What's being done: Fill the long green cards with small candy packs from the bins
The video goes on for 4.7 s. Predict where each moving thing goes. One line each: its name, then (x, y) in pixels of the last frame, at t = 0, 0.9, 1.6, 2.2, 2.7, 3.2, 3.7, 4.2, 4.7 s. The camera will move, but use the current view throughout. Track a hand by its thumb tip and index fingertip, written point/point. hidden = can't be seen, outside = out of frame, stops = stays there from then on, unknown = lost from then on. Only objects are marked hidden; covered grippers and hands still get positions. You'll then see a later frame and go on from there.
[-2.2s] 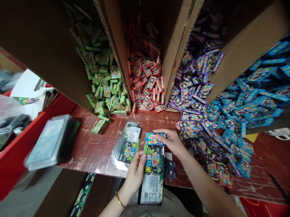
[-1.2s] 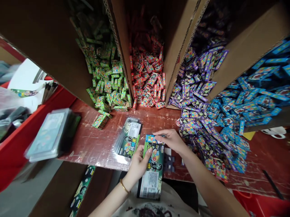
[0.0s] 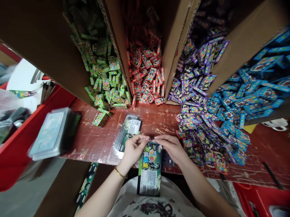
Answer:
long green card in clear sleeve: (150, 168) (150, 168) (146, 169) (143, 170) (142, 166) (143, 163) (142, 163) (141, 165) (144, 164)
right hand: (157, 140)/(156, 138) (155, 143)/(156, 143) (157, 144)/(157, 139) (156, 144)/(157, 145) (153, 143)/(153, 131) (151, 142)/(155, 131) (154, 139)/(156, 129) (155, 141)/(158, 133) (156, 135)/(161, 127)

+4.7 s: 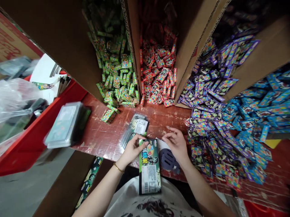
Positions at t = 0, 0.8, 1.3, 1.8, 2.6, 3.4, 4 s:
long green card in clear sleeve: (149, 166) (156, 168) (149, 136) (166, 170) (159, 176) stops
left hand: (147, 143)/(146, 142) (160, 143)/(155, 141) (142, 123)/(130, 112) (173, 164)/(169, 145) (158, 146)/(155, 140) (160, 149)/(159, 149) (160, 145)/(162, 148)
right hand: (164, 138)/(169, 130) (158, 140)/(160, 131) (172, 152)/(174, 136) (180, 140)/(182, 130) (171, 148)/(180, 140) (168, 148)/(170, 139) (166, 145)/(167, 146)

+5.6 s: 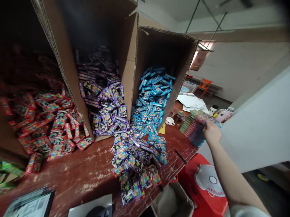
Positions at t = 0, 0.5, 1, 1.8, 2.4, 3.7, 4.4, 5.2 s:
right hand: (205, 128)/(204, 121) (205, 126)/(206, 120) (123, 178)/(118, 176) outside outside outside outside outside

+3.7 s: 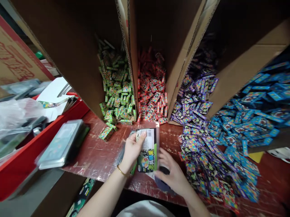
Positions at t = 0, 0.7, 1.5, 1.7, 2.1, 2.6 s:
long green card in clear sleeve: (147, 149) (152, 156) (102, 189) (87, 197) (135, 161) (164, 163)
small green candy pack: (105, 132) (105, 132) (105, 132) (104, 134) (170, 146) (194, 164)
left hand: (147, 133)/(147, 137) (140, 142)/(145, 142) (95, 183)/(97, 182) (75, 196)/(79, 194) (128, 160)/(128, 159) (155, 158)/(153, 157)
right hand: (152, 169)/(156, 151) (159, 158)/(156, 158) (112, 134)/(115, 134) (104, 130)/(106, 131) (173, 146)/(177, 140) (197, 162)/(197, 157)

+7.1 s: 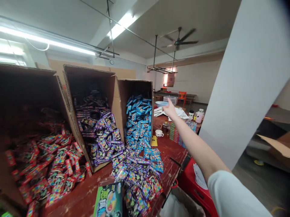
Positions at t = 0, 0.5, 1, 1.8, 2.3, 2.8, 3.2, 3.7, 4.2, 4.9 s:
small purple candy pack: hidden hidden hidden (114, 178) (97, 206) (101, 209) (110, 207) (111, 208) (89, 215) outside

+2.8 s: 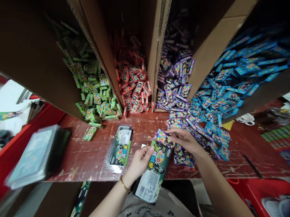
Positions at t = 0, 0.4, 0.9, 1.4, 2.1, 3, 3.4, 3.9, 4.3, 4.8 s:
long green card in clear sleeve: (154, 171) (160, 176) (161, 178) (149, 165) (148, 164) (148, 150) (150, 162) (147, 168) (145, 170) (145, 171)
small purple candy pack: (164, 139) (174, 145) (173, 145) (155, 135) (154, 135) hidden hidden hidden hidden hidden
small blue candy pack: hidden hidden hidden hidden hidden (207, 97) (172, 123) (155, 123) (148, 140) (148, 141)
left hand: (154, 148)/(158, 154) (165, 154)/(166, 162) (166, 153)/(168, 160) (149, 145)/(153, 148) (149, 143)/(153, 147) (147, 140)/(146, 143) (152, 142)/(150, 143) (149, 147)/(148, 146) (147, 149)/(146, 148) (148, 150)/(146, 151)
right hand: (170, 139)/(165, 132) (172, 149)/(168, 144) (170, 148)/(168, 143) (154, 137)/(153, 130) (153, 138)/(152, 134) (202, 98)/(203, 97) (173, 122)/(172, 120) (152, 126)/(154, 126) (149, 136)/(146, 134) (148, 139)/(147, 137)

